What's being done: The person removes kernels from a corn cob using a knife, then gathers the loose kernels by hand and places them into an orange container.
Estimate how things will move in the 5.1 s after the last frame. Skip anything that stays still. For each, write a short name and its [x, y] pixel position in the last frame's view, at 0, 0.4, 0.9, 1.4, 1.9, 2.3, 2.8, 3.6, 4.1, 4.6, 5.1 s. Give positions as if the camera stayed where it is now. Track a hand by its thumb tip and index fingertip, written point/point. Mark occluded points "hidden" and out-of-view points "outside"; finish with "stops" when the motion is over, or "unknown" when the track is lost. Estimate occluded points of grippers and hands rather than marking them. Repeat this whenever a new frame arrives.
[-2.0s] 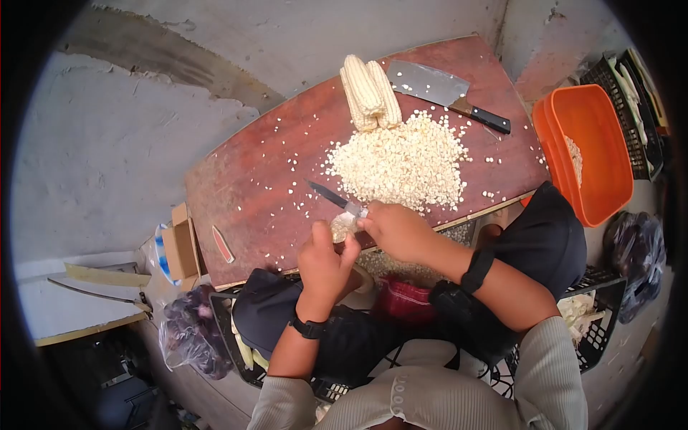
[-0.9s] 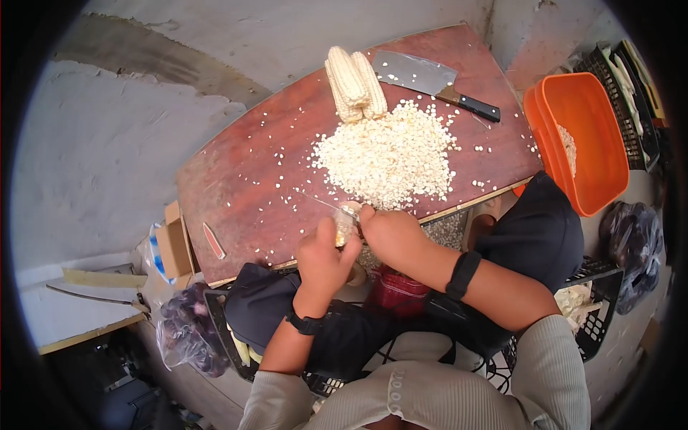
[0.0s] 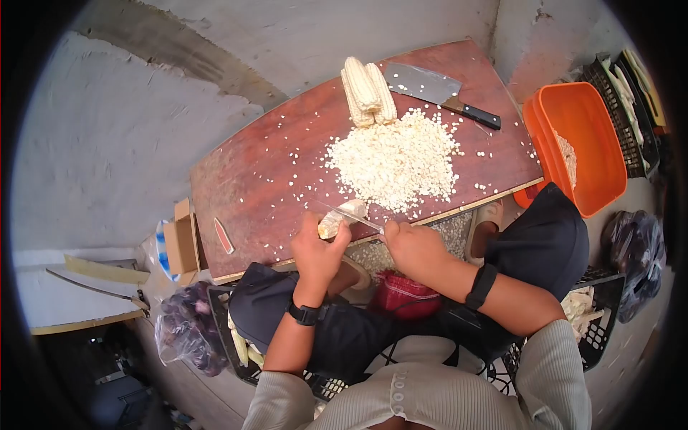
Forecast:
partly stripped corn cob: [342, 218] [344, 215] [351, 214] [332, 222] [331, 218] [332, 215] [329, 223] [325, 222] [333, 226] [325, 229] [333, 225]
small knife with pink handle: [368, 223] [368, 217] [358, 203] [359, 215] [363, 217] [352, 209] [360, 195] [364, 218] [349, 202] [374, 196] [374, 211]
left hand: [343, 221]/[326, 222] [350, 219]/[335, 222] [360, 220]/[345, 218] [333, 228]/[320, 231] [336, 219]/[324, 214] [339, 220]/[329, 213] [328, 229]/[320, 223] [324, 225]/[318, 221] [339, 232]/[329, 221] [328, 239]/[313, 226] [331, 235]/[314, 225]
right hand: [384, 241]/[395, 236] [394, 232]/[394, 226] [373, 220]/[378, 215] [373, 229]/[382, 226] [383, 231]/[384, 226] [370, 222]/[373, 218] [367, 206]/[373, 204] [385, 230]/[388, 226] [363, 211]/[365, 208] [385, 211]/[394, 207] [386, 229]/[393, 222]

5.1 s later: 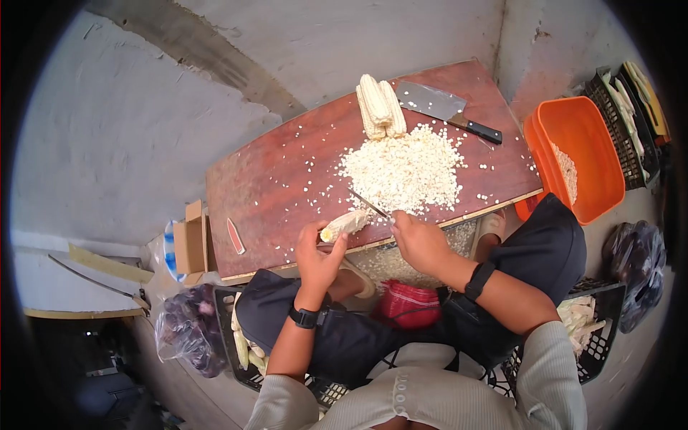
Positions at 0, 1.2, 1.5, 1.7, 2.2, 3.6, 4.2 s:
partly stripped corn cob: [345, 225] [350, 218] [361, 218] [357, 216] [347, 217] stops
small knife with pink handle: [384, 214] [365, 234] [358, 221] [354, 213] [365, 228] [372, 208] [371, 229]
left hand: [344, 234]/[328, 224] [348, 233]/[334, 225] [362, 236]/[352, 226] [362, 230]/[348, 220] [349, 228]/[331, 220] [353, 234]/[339, 226] [349, 231]/[337, 221]
right hand: [394, 231]/[401, 225] [388, 251]/[392, 244] [378, 240]/[382, 234] [371, 231]/[380, 225] [381, 243]/[392, 241] [377, 223]/[385, 220] [398, 248]/[400, 245]

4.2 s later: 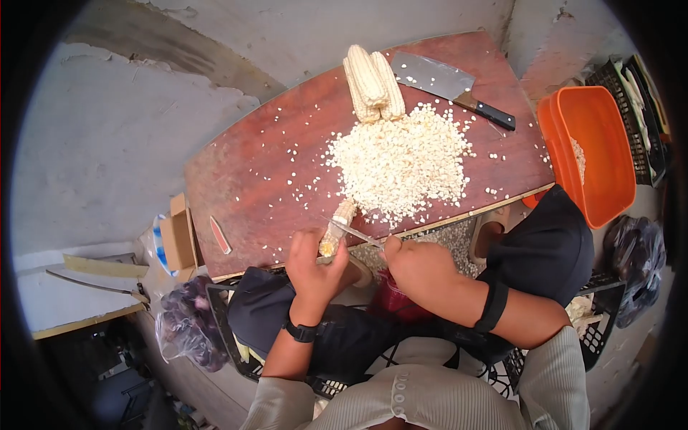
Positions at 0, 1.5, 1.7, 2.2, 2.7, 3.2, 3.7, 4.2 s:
partly stripped corn cob: [338, 228] [329, 228] [332, 228] [323, 223] [323, 231] [331, 235] [330, 229] [337, 234]
small knife with pink handle: [365, 238] [357, 234] [357, 231] [336, 219] [339, 209] [359, 233] [351, 226] [349, 216]
left hand: [341, 243]/[326, 232] [333, 234]/[320, 231] [338, 235]/[327, 232] [330, 228]/[320, 225] [328, 234]/[320, 232] [335, 239]/[326, 236] [336, 233]/[327, 228] [347, 238]/[336, 234]
right hand: [397, 260]/[400, 255] [375, 249]/[383, 245] [384, 247]/[387, 243] [359, 228]/[361, 222] [348, 224]/[356, 221] [387, 247]/[390, 242] [376, 237]/[379, 233] [368, 227]/[370, 223]

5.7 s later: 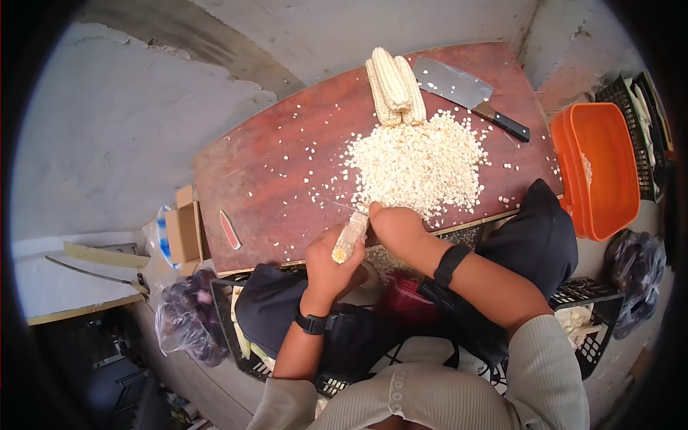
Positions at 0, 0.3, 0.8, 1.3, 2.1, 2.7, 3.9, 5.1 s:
partly stripped corn cob: [350, 234] [349, 240] [347, 239] [353, 237] [350, 245] [357, 237] [357, 243] [296, 207]
small knife with pink handle: [363, 212] [377, 200] [383, 223] [367, 211] [379, 239] [379, 249] stops
left hand: [360, 241]/[350, 227] [354, 250]/[344, 235] [354, 246]/[344, 233] [360, 249]/[353, 231] [358, 256]/[337, 242] [356, 249]/[338, 238] [354, 254]/[337, 241] [255, 242]/[265, 236]
right hand: [381, 224]/[383, 218] [383, 217]/[392, 215] [407, 241]/[408, 237] [383, 226]/[385, 222] [389, 256]/[399, 246] [400, 272]/[411, 265] [400, 259]/[402, 255] [390, 254]/[396, 245]

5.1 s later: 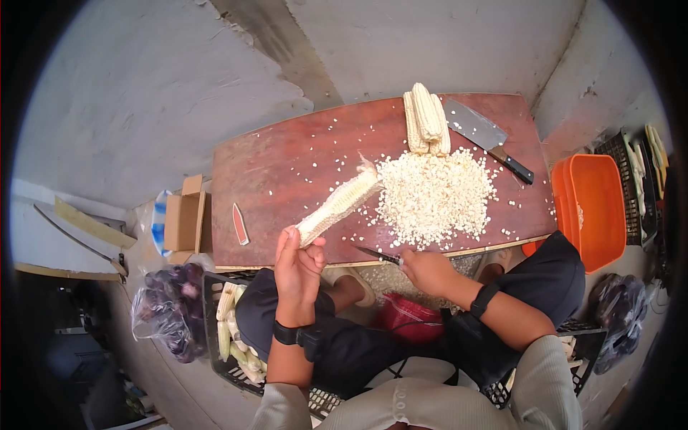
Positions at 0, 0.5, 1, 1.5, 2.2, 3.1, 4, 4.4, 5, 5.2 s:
partly stripped corn cob: [337, 204] [347, 204] [522, 233] hidden hidden hidden hidden hidden hidden hidden
small knife with pink handle: [392, 259] [415, 224] [419, 225] [424, 226] [434, 120] [451, 188] [368, 234] [405, 198] [430, 249] [445, 223]
whole white corn ear: [427, 113] [427, 113] [427, 113] [427, 113] [426, 108] [406, 189] [275, 205] [286, 202] [300, 201] [310, 201]
left hand: [288, 230]/[299, 227] [303, 227]/[322, 228] [473, 278]/[477, 247] [481, 326]/[487, 308] [352, 198]/[358, 190] [380, 193]/[381, 187] [231, 201]/[235, 197] [244, 196]/[247, 192] [264, 188]/[267, 187] [277, 183]/[281, 184]
right hand: [403, 267]/[410, 260] [423, 239]/[432, 236] [427, 254]/[433, 248] [436, 248]/[445, 242] [422, 135]/[446, 126] [413, 225]/[415, 208] [361, 247]/[371, 243] [394, 215]/[403, 208] [429, 255]/[434, 248] [450, 233]/[455, 228]

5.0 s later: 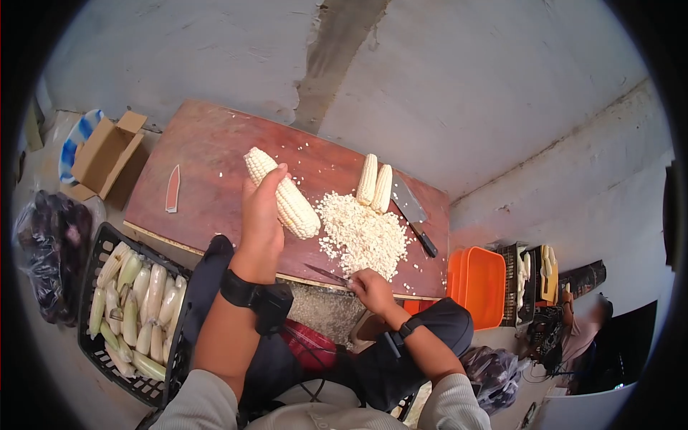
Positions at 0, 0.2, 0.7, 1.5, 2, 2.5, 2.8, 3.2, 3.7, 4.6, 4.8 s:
small knife with pink handle: [344, 282] [361, 265] [429, 254] [432, 264] stops
whole white corn ear: [283, 195] [302, 201] [276, 213] [288, 218] stops
handful of loose corn kernels: [363, 238] [363, 238] [363, 238] [363, 238] [363, 238] [372, 229] [367, 225] [383, 224] [508, 252] [487, 308] [487, 308]
left hand: [281, 166]/[277, 166] [297, 169]/[291, 171] [292, 198]/[272, 193] [313, 227]/[306, 201] [337, 234]/[321, 214] [370, 227]/[364, 213] [371, 216]/[368, 209] [389, 209]/[391, 204] [516, 240]/[516, 236] [436, 215]/[430, 206] [389, 197]/[383, 187]
right hand: [351, 284]/[356, 279] [371, 271]/[375, 269] [432, 259]/[432, 263] [433, 271]/[445, 267] [400, 260]/[413, 253] [393, 238]/[398, 231] [386, 224]/[384, 219] [406, 215]/[405, 212] [522, 252]/[518, 246] [498, 277]/[497, 273] [480, 251]/[479, 250]

